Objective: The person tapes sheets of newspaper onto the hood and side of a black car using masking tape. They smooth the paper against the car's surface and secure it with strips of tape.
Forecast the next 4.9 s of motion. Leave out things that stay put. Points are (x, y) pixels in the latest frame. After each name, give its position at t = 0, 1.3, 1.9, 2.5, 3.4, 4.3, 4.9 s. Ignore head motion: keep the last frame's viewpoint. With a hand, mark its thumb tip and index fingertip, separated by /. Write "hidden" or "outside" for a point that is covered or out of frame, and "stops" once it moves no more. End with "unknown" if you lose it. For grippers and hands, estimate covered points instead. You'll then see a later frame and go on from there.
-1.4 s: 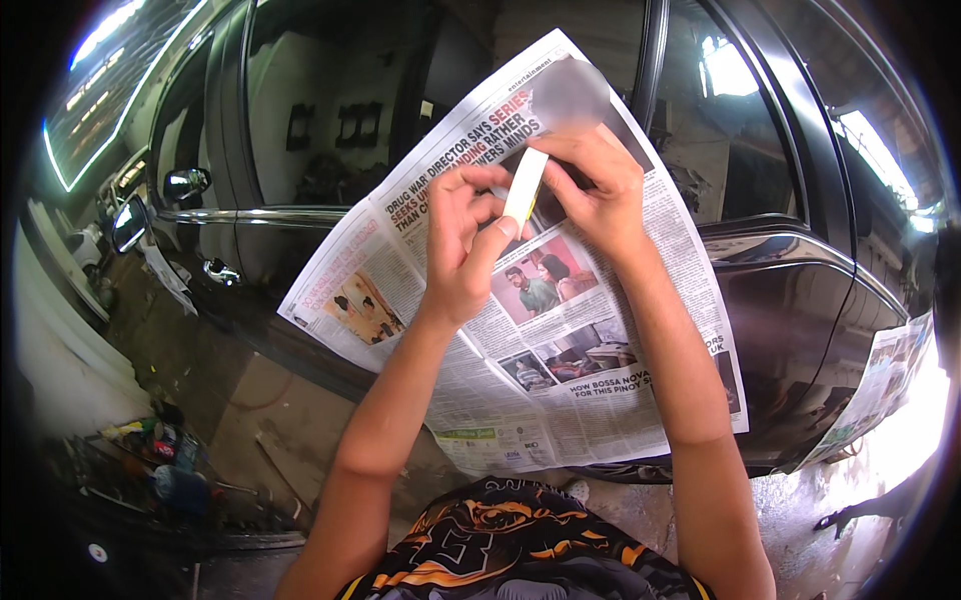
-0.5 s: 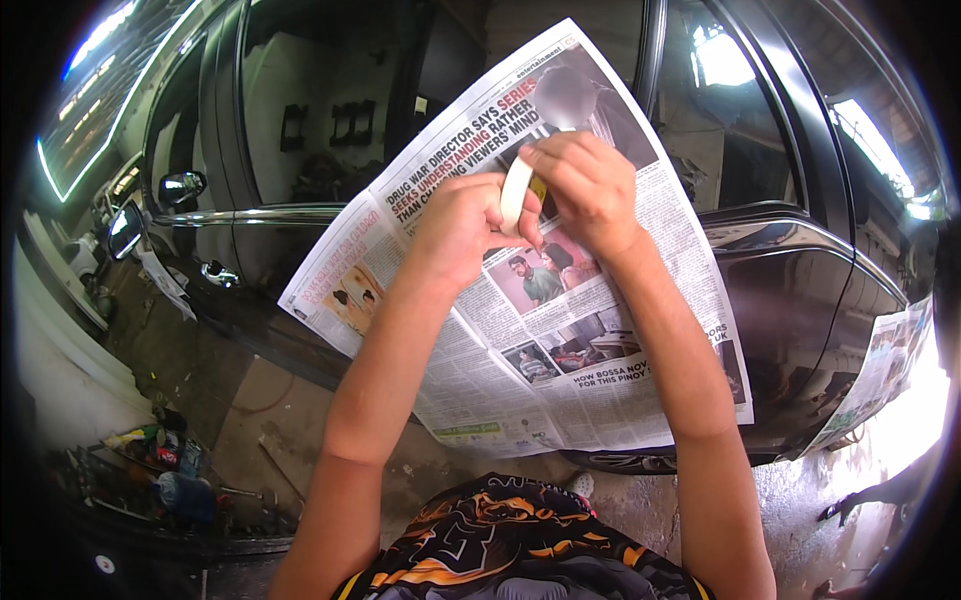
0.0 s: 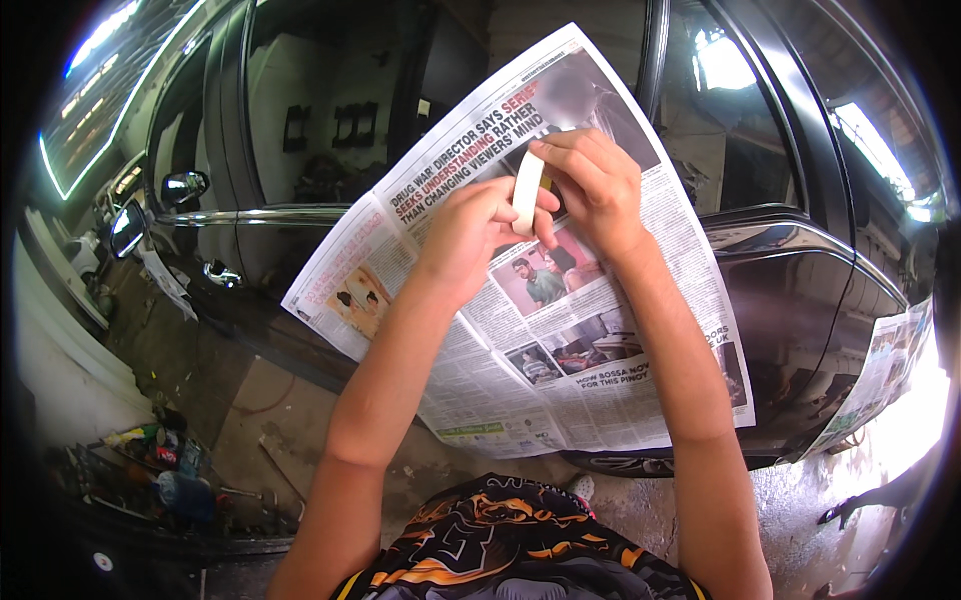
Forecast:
masking tape roll: (529, 190) (494, 154) (402, 252) (423, 167) (425, 163) (429, 159) (408, 183)
left hand: (511, 196)/(542, 205) (529, 186)/(536, 156) (422, 207)/(429, 217) (445, 103)/(453, 122) (447, 101)/(450, 118) (450, 97)/(450, 116) (395, 168)/(394, 128)
right hand: (542, 170)/(533, 151) (547, 155)/(548, 139) (576, 37)/(581, 31) outside outside outside (479, 127)/(451, 88)

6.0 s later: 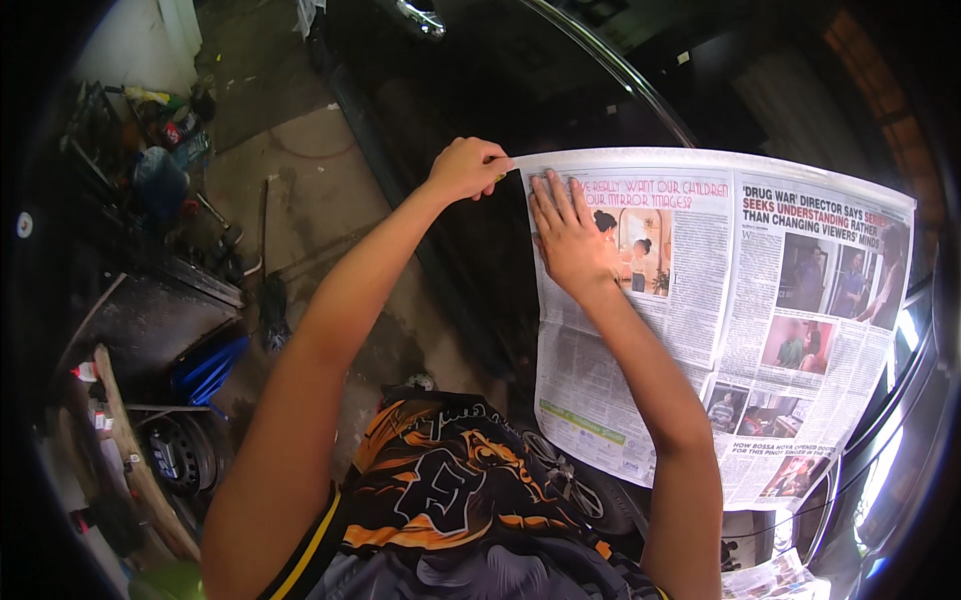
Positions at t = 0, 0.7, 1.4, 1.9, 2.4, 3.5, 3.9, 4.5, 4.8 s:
masking tape roll: (480, 180) (484, 182) (473, 206) (520, 250) (619, 419) (807, 429) (812, 544) outside outside
newspaper sheet with red and black headline: (718, 322) (718, 322) (718, 322) (718, 322) (718, 322) (729, 313) (707, 346) (579, 430) (556, 448)
left hand: (510, 164)/(503, 174) (522, 165)/(511, 177) (473, 170)/(472, 179) (507, 248)/(501, 203) (612, 415)/(611, 394) (657, 237)/(673, 169) (555, 208)/(564, 192) (550, 307)/(554, 297) (614, 405)/(621, 396)
right hand: (541, 234)/(537, 195) (536, 226)/(532, 185) (516, 219)/(511, 179) (507, 258)/(495, 239) (670, 226)/(636, 182) unknown

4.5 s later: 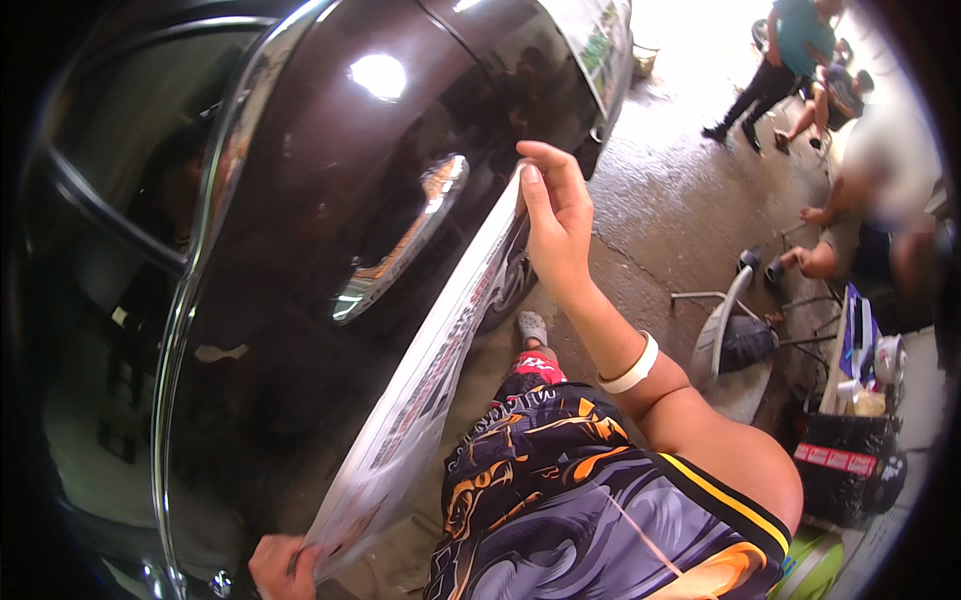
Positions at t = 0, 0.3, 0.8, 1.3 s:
masking tape roll: (632, 364) (669, 368) (702, 307) (752, 231)
newspaper sheet with red and black headline: (425, 382) (470, 362) (543, 314) (628, 222)
left hand: (311, 548)/(305, 545) (350, 460)/(341, 454) (522, 300)/(509, 298) (606, 166)/(600, 163)
right hand: (528, 169)/(522, 149) (610, 192)/(602, 182) (576, 272)/(559, 260) (666, 175)/(660, 170)

